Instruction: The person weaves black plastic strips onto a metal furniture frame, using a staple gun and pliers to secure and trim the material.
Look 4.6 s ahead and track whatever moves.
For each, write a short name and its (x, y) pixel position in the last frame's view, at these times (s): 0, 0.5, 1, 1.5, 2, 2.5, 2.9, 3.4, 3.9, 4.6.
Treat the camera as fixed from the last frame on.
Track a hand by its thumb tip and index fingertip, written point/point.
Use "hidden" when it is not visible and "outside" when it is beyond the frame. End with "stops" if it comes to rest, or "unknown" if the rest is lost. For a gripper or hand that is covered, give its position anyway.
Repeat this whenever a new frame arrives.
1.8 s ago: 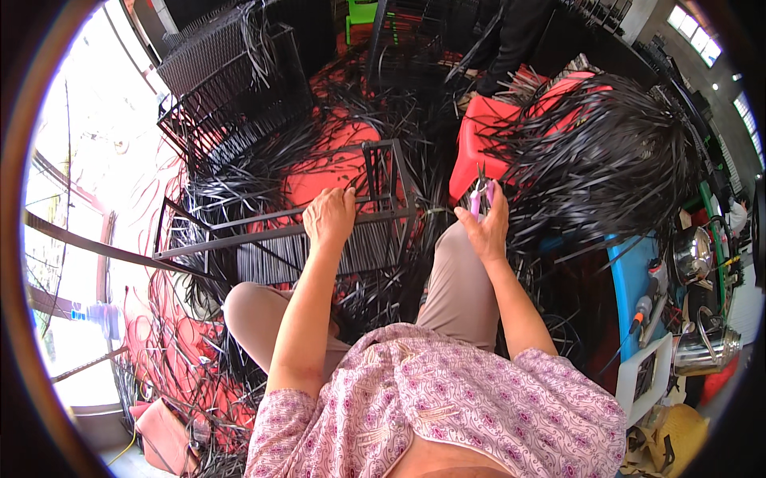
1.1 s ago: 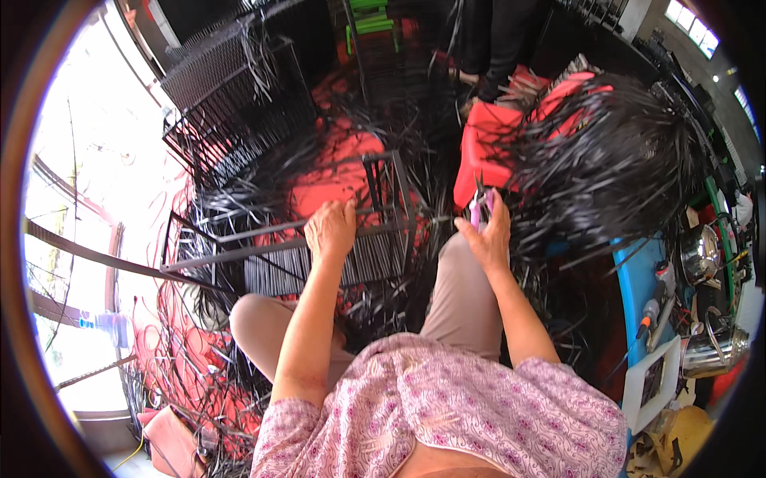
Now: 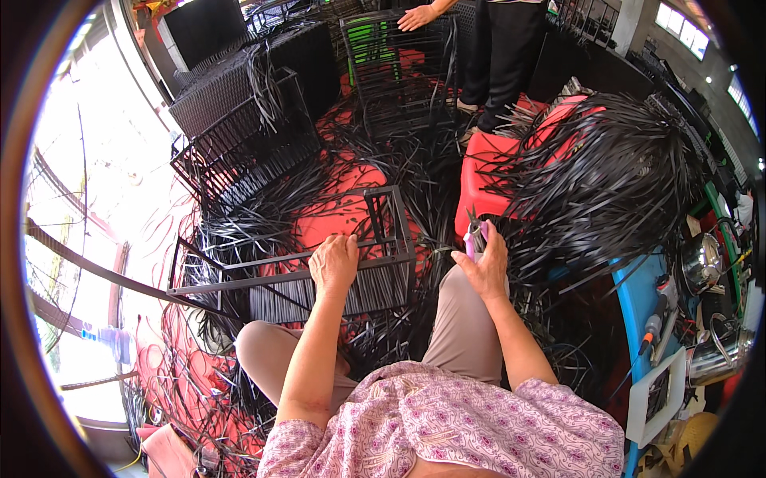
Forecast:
left hand: (352, 236)/(344, 246) (352, 235)/(344, 246) (352, 235)/(344, 244) (352, 234)/(343, 245) (352, 234)/(344, 246) (352, 235)/(344, 245) (352, 235)/(344, 245) (353, 235)/(344, 246) (351, 235)/(343, 246) (375, 254)/(356, 267)

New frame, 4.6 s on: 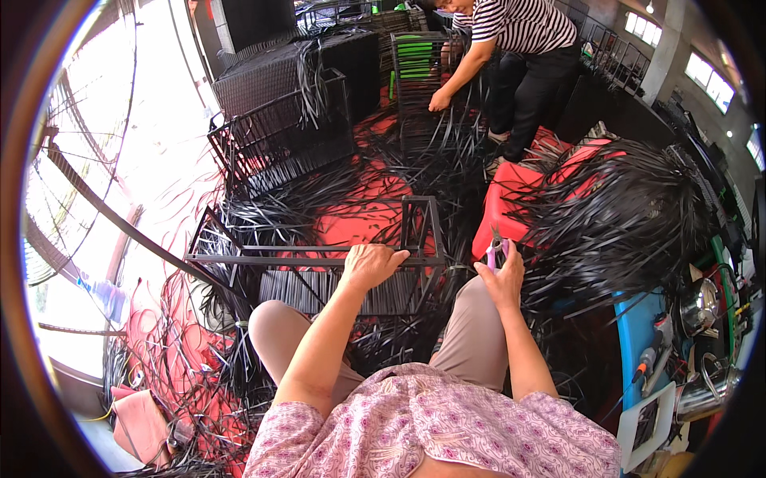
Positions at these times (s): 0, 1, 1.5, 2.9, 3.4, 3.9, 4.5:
pink-handled pliers: (497, 249) (522, 240) (556, 248) (549, 235) (652, 309) (640, 322) (641, 312)
black metal furniture frame: (323, 265) (311, 281) (322, 279) (377, 263) (378, 266) (367, 263) (366, 267)
left hand: (407, 254)/(385, 264) (417, 275)/(387, 276) (417, 279)/(385, 281) (397, 270)/(369, 266) (401, 268)/(374, 265) (406, 276)/(379, 265) (411, 267)/(383, 263)
right hand: (478, 265)/(511, 240) (533, 252)/(514, 241) (561, 265)/(539, 253) (535, 237)/(552, 232) (642, 303)/(658, 316) (639, 312)/(651, 326) (644, 300)/(661, 303)

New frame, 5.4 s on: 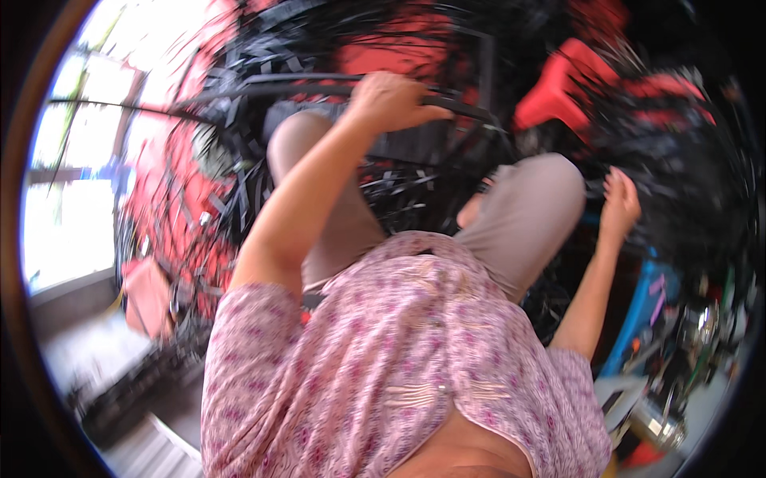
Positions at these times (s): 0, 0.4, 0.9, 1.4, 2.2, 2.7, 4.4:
black metal furniture frame: (347, 102) (331, 107) (310, 92) (322, 79) (336, 106) (340, 98) (363, 118)
left hand: (449, 118)/(412, 105) (445, 121)/(411, 109) (441, 119)/(427, 113) (388, 104)/(379, 93) (256, 209)/(252, 212) (258, 219)/(258, 225) (362, 218)/(364, 214)
right hand: (618, 176)/(615, 170) (547, 127)/(546, 122) (444, 93)/(447, 87) (457, 89)/(460, 85) (478, 74)/(486, 58) (469, 77)/(478, 63) (710, 240)/(703, 235)

